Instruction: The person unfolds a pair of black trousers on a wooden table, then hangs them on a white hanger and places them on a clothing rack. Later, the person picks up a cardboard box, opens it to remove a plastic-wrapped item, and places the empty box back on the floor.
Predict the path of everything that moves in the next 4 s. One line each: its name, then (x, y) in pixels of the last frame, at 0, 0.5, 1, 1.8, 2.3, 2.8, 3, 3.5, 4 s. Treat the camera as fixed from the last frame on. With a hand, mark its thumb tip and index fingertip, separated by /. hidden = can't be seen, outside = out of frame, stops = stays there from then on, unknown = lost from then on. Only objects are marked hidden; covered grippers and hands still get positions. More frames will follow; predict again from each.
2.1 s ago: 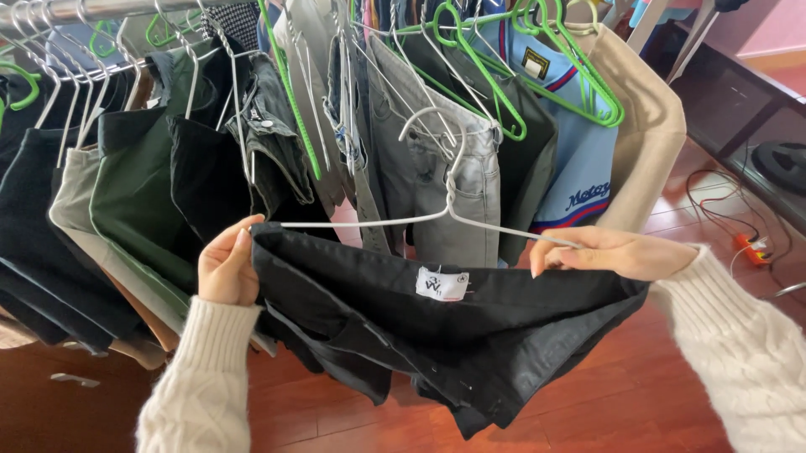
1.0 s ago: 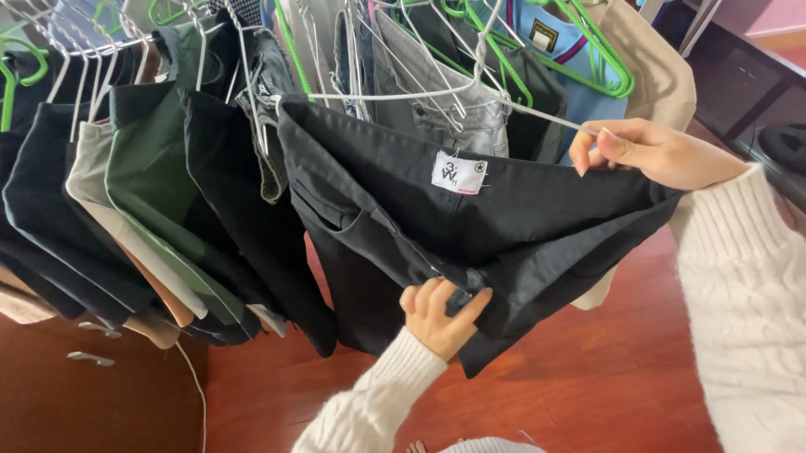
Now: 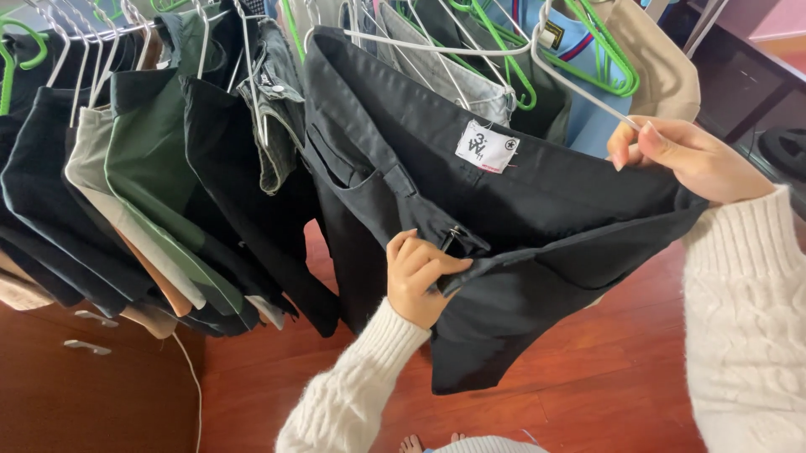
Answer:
black trousers: (485, 220) (488, 217) (479, 238) (546, 284) (658, 338) (726, 298) (704, 246) (629, 131) (575, 83)
white wire hanger: (531, 50) (533, 59) (502, 87) (542, 149) (661, 201) (746, 164) (705, 116) outside outside
left hand: (470, 261)/(464, 266) (455, 244)/(463, 236) (458, 241)/(455, 234) (476, 251)/(472, 224) (558, 131)/(564, 104) (559, 118)/(551, 121) (537, 128)/(540, 123) (522, 125)/(524, 123) (506, 95)/(515, 65)
right hand: (641, 128)/(625, 173) (643, 134)/(630, 179) (619, 147)/(609, 194) (663, 204)/(660, 241) outside/(803, 307) outside outside (722, 23)/(697, 61) outside

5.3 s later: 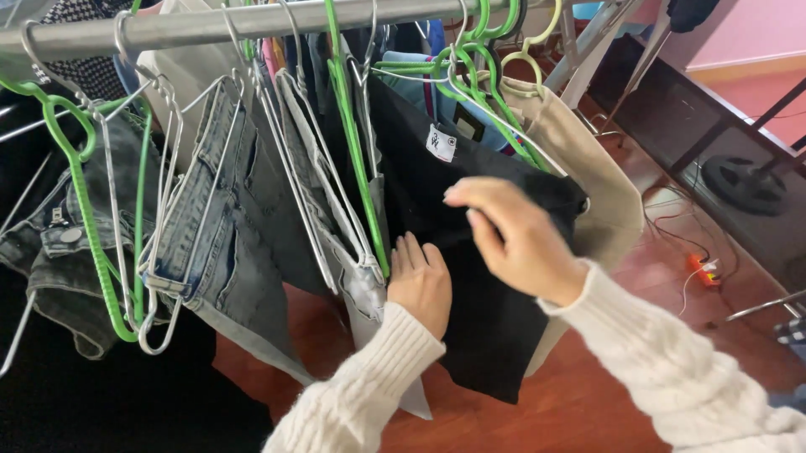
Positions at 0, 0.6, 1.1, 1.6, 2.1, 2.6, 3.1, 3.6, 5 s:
black trousers: (472, 245) (480, 252) (489, 245) (478, 254) stops
left hand: (426, 264)/(423, 248) (417, 217)/(417, 200) (435, 200)/(426, 201) (431, 204)/(427, 202) (427, 204)/(423, 198) (430, 203)/(428, 198) (431, 202)/(428, 200) (427, 204)/(425, 202) (423, 192)/(433, 205)
right hand: (471, 212)/(447, 198) (449, 282)/(437, 258) (442, 252)/(446, 252) (431, 228)/(429, 222) (434, 221)/(428, 211) (434, 219)/(430, 216) (444, 220)/(445, 213) (440, 223)/(436, 203) (434, 202)/(436, 194)

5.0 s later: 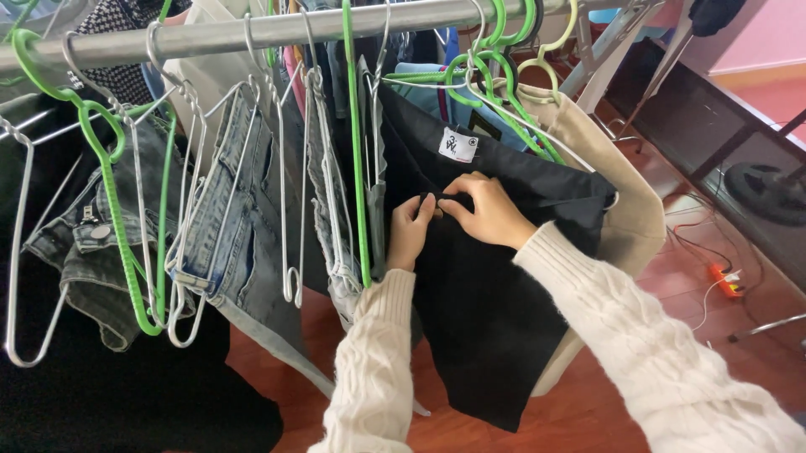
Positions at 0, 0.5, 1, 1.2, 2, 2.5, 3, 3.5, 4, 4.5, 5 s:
left hand: (433, 194)/(442, 206) (440, 201)/(442, 216) (434, 217)/(422, 216) (421, 218)/(412, 209) (454, 218)/(421, 212) (473, 244)/(456, 199) (270, 318)/(241, 258) outside/(239, 398) outside outside unknown
right hand: (442, 203)/(445, 196) (443, 216)/(446, 210) (453, 230)/(448, 214) (484, 226)/(480, 216) (546, 219)/(543, 179) (543, 235)/(550, 187) (612, 276)/(599, 250) (594, 363)/(582, 338) outside/(511, 439) outside outside

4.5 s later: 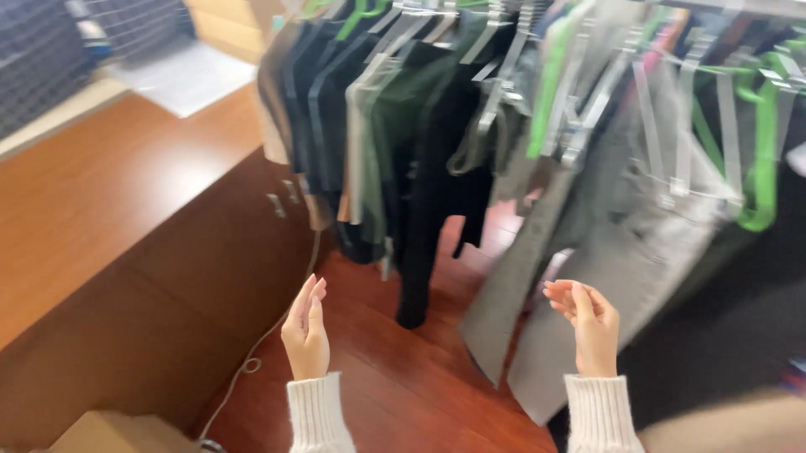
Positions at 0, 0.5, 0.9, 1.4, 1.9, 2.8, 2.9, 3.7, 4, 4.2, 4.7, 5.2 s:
flat cardboard box with hinged lid: (120, 438) (120, 438) (120, 438) (120, 438) (120, 438) (120, 438) (120, 438) (120, 438) (120, 438) (120, 438) outside outside
left hand: (314, 301)/(314, 278) (119, 313)/(120, 294) (75, 324)/(67, 311) (90, 325)/(78, 323) outside outside outside outside outside outside outside outside
right hand: (575, 288)/(557, 287) (373, 215)/(361, 231) (318, 169)/(311, 194) (269, 155)/(273, 171) (141, 169)/(154, 187) outside outside (75, 395)/(62, 395) (83, 406)/(75, 399) (67, 420)/(61, 412) (84, 424)/(74, 412) (80, 435)/(96, 417)

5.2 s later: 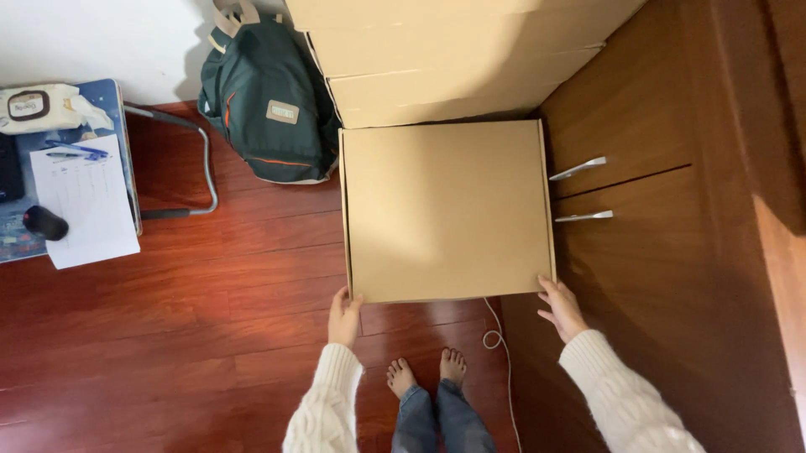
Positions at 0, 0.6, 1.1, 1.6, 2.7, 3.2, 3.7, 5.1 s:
flat cardboard box with hinged lid: (447, 210) (445, 222) (443, 229) (444, 285) (619, 143) outside outside outside
left hand: (362, 293)/(347, 287) (364, 299)/(348, 304) (346, 303)/(329, 312) outside unknown
right hand: (539, 273)/(552, 279) (555, 269)/(557, 279) (561, 285)/(557, 290) (662, 409)/(620, 366) outside unknown

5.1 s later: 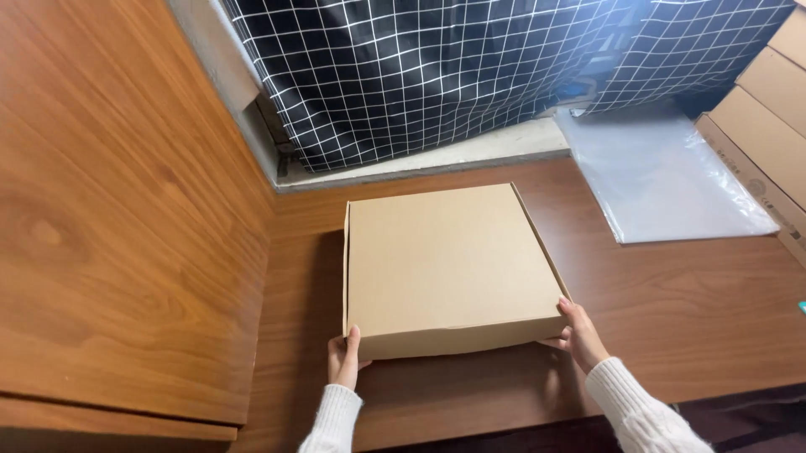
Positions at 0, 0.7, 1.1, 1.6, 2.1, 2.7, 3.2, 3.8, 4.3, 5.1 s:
flat cardboard box with hinged lid: (447, 264) (438, 233) (438, 237) (444, 240) (443, 239) (446, 232) (458, 232) (436, 171) (427, 157) (428, 178)
left hand: (355, 329)/(353, 338) (356, 294)/(352, 293) (361, 292)/(338, 293) (373, 284)/(342, 292) (357, 288)/(339, 282) (336, 282)/(343, 274) (313, 239)/(320, 214) (306, 113)/(292, 94) (313, 75)/(302, 60) (353, 214)/(333, 197)
right hand: (562, 301)/(556, 302) (543, 265)/(536, 273) (536, 263)/(536, 272) (537, 259)/(538, 284) (537, 264)/(524, 279) (554, 237)/(548, 278) (624, 190)/(571, 196) (593, 95)/(554, 84) (545, 40)/(521, 38) (519, 174)/(507, 159)

